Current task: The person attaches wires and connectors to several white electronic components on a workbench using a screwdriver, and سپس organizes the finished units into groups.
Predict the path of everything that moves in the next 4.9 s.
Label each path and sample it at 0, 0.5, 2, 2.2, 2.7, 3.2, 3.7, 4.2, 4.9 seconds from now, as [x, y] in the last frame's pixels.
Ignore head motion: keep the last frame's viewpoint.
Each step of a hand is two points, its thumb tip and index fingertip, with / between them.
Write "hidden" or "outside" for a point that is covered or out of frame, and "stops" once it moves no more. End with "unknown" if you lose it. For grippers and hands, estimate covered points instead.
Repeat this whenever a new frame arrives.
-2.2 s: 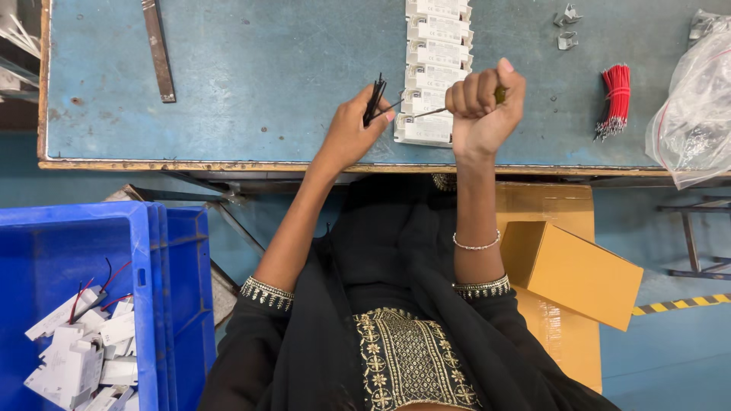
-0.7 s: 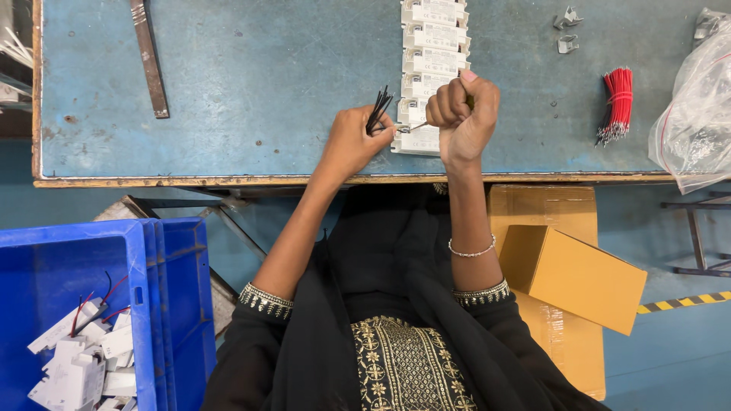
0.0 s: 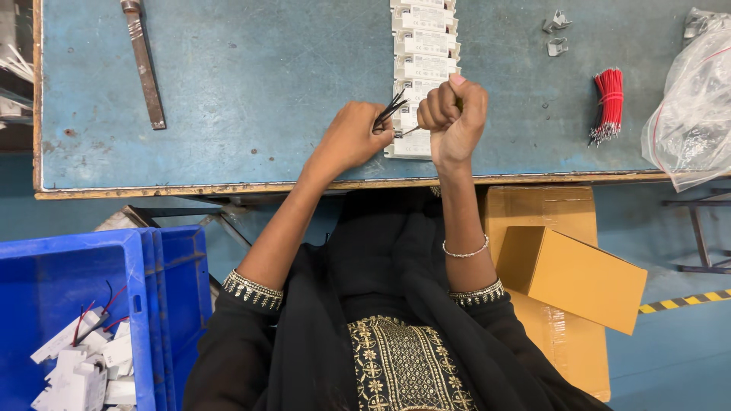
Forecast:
yellow-handled screwdriver: [434, 119] [458, 105] [443, 89] [441, 89] [444, 89] [443, 95] [442, 76] [438, 76] [455, 78]
bunch of short black wires: [386, 114] [341, 91] [382, 76] [379, 78] [389, 81] [392, 84] [394, 82] [387, 79] [287, 69]
left hand: [387, 132]/[382, 130] [356, 87]/[362, 103] [392, 101]/[386, 104] [387, 105]/[381, 107] [396, 103]/[390, 104] [403, 108]/[403, 106] [407, 100]/[401, 93] [404, 95]/[400, 89] [296, 20]/[311, 42]
right hand: [462, 76]/[462, 119] [504, 62]/[485, 101] [466, 39]/[467, 83] [463, 44]/[465, 87] [468, 43]/[473, 80] [470, 52]/[475, 88] [469, 35]/[469, 65] [460, 25]/[462, 68] [490, 38]/[479, 81]

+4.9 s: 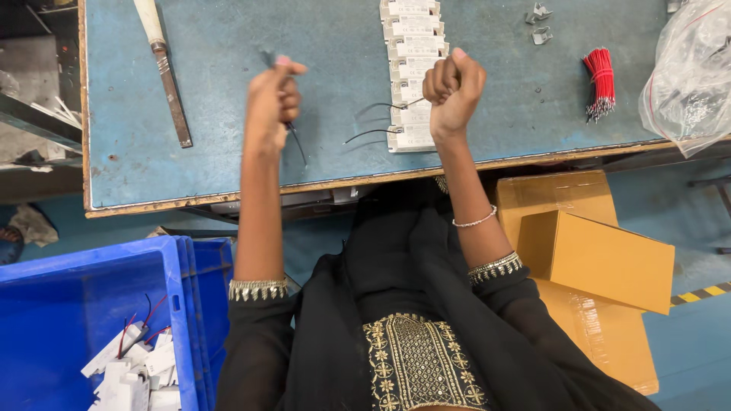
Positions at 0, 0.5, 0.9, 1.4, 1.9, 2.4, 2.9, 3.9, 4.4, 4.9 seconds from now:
yellow-handled screwdriver: [435, 92] [371, 159] [405, 162] [427, 120] [448, 83] [430, 87] [430, 89] [440, 77] [434, 63] [430, 62]
bunch of short black wires: [282, 103] [308, 106] [372, 110] [377, 19] [382, 91] [388, 105] [390, 107] [378, 97] [388, 90] [384, 86]
left hand: [286, 59]/[301, 77] [292, 76]/[313, 85] [378, 91]/[399, 103] [389, 8]/[393, 33] [385, 104]/[376, 107] [392, 112]/[386, 113] [393, 116]/[386, 119] [388, 97]/[382, 110] [395, 92]/[388, 92] [394, 95]/[389, 98]
right hand: [461, 53]/[458, 92] [340, 141]/[347, 161] [400, 116]/[390, 150] [445, 63]/[425, 98] [484, 39]/[476, 84] [459, 46]/[457, 86] [459, 49]/[457, 88] [473, 34]/[464, 72] [461, 19]/[456, 57] [453, 22]/[449, 60]

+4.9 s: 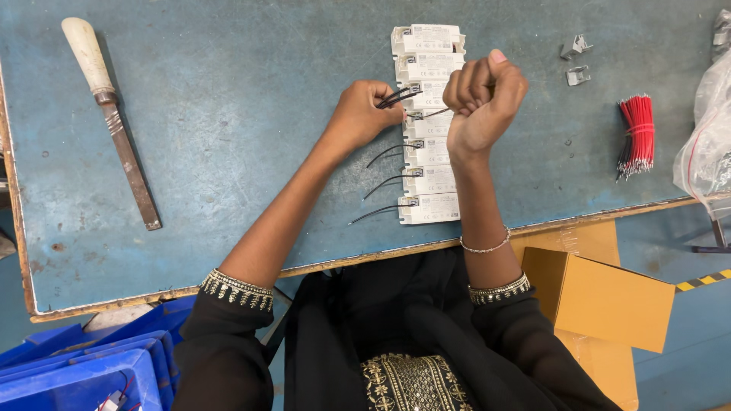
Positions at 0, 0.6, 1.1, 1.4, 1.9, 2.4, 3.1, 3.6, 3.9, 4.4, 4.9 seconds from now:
yellow-handled screwdriver: [464, 104] [463, 103] [465, 101] [467, 102] [497, 98] [477, 130] [471, 102] [468, 102] [467, 103] [467, 103] [483, 88]
bunch of short black wires: [391, 99] [399, 100] [398, 94] [397, 92] [388, 77] [397, 84] [399, 97] [398, 98] [398, 100] [405, 103] [405, 95]
left hand: [403, 113]/[396, 115] [407, 116]/[400, 119] [410, 111]/[403, 110] [407, 109]/[404, 110] [412, 92]/[413, 92] [424, 98]/[423, 102] [415, 116]/[412, 116] [412, 117]/[409, 117] [412, 118]/[409, 118] [410, 120]/[408, 117] [417, 107]/[412, 101]
right hand: [504, 58]/[488, 104] [501, 57]/[488, 103] [507, 55]/[491, 99] [508, 55]/[495, 101] [508, 46]/[511, 97] [444, 99]/[445, 102] [530, 47]/[505, 101] [525, 51]/[502, 102] [523, 55]/[498, 105] [519, 55]/[497, 104] [563, 24]/[523, 78]

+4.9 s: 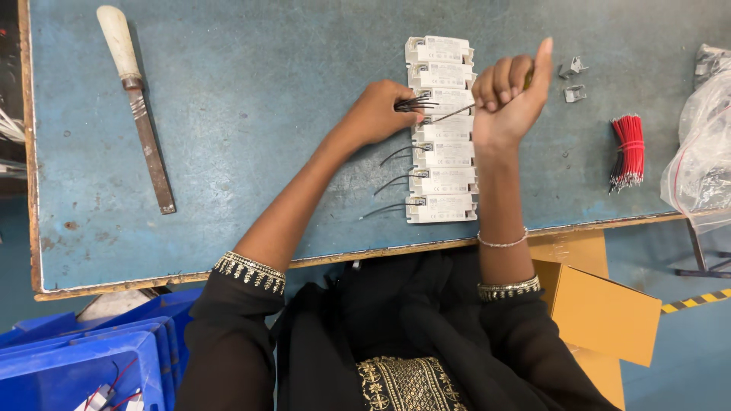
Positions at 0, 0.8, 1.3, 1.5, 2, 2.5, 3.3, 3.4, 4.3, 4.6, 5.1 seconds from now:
yellow-handled screwdriver: [484, 100] [473, 47] [472, 62] [469, 62] [466, 63] [468, 62] [484, 41] [476, 41] [468, 44] stops
bunch of short black wires: [409, 105] [385, 22] [389, 55] [392, 58] [394, 62] [396, 62] [382, 48] [385, 36] [388, 29] stops
left hand: [420, 117]/[415, 111] [393, 25]/[384, 30] [403, 73]/[395, 74] [401, 74]/[393, 77] [405, 81]/[396, 82] [403, 83]/[395, 85] [401, 45]/[406, 54] [395, 32]/[400, 40] [393, 27]/[382, 21] [400, 43]/[393, 41] [402, 50]/[399, 48]
right hand: [559, 44]/[522, 92] outside/[505, 43] [524, 5]/[502, 61] [518, 5]/[500, 64] [509, 9]/[496, 65] [511, 7]/[500, 61] [545, 5]/[511, 52] outside/[506, 46] [514, 3]/[493, 52] [514, 4]/[495, 51] outside/[491, 50]

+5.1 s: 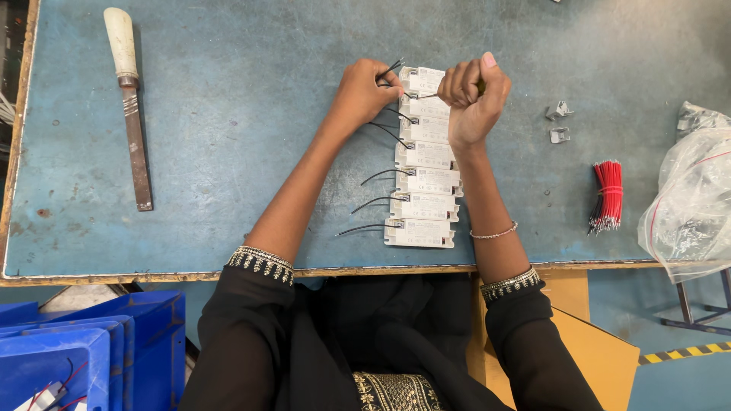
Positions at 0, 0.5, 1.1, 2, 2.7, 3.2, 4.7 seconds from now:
yellow-handled screwdriver: [453, 91] [453, 91] [453, 93] [452, 92] [452, 90] [484, 86] [493, 78]
bunch of short black wires: [386, 74] [391, 80] [393, 79] [397, 82] [395, 78] [393, 80] [328, 32]
white rectangular driver module: [431, 130] [431, 130] [442, 132] [464, 128] stops
left hand: [397, 92]/[394, 90] [403, 93]/[398, 92] [406, 95]/[400, 93] [407, 96]/[407, 92] [404, 94]/[401, 92] [404, 94]/[398, 90] [334, 30]/[335, 38]
right hand: [492, 57]/[477, 100] [491, 58]/[478, 99] [494, 59]/[481, 99] [488, 58]/[475, 97] [488, 54]/[474, 93] [534, 59]/[508, 97] [449, 66]/[456, 51]

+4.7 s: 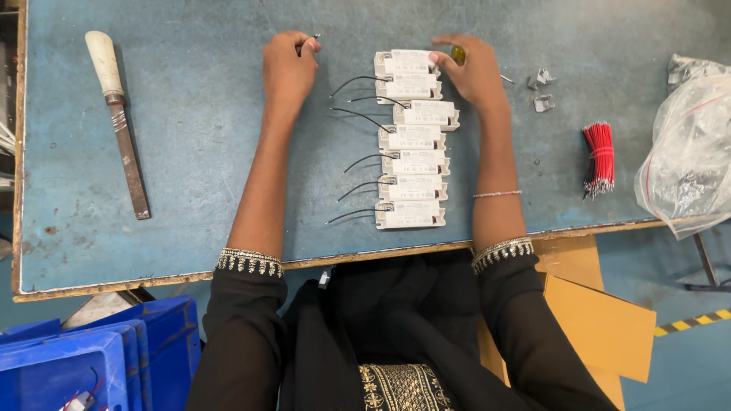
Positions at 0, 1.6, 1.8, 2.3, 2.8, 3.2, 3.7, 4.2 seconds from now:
yellow-handled screwdriver: [474, 63] [473, 239] [481, 233] [506, 240] [477, 240] [469, 238] [467, 234] [471, 232]
bunch of short black wires: [306, 43] hidden [361, 194] [392, 218] stops
white rectangular driver module: [407, 62] [430, 235] [436, 231] [446, 243] stops
left hand: [311, 41]/[314, 48] [295, 71]/[295, 70] [375, 192]/[375, 192] [407, 225]/[401, 220] [402, 221]/[393, 222] [405, 223]/[399, 221] [407, 225]/[398, 224] [408, 218]/[401, 216]
right hand: [428, 58]/[434, 42] [441, 251]/[446, 218] [447, 246]/[461, 211] [578, 218]/[543, 256] [523, 217]/[509, 251] [496, 211]/[494, 246] [499, 205]/[494, 239] [510, 202]/[500, 237]

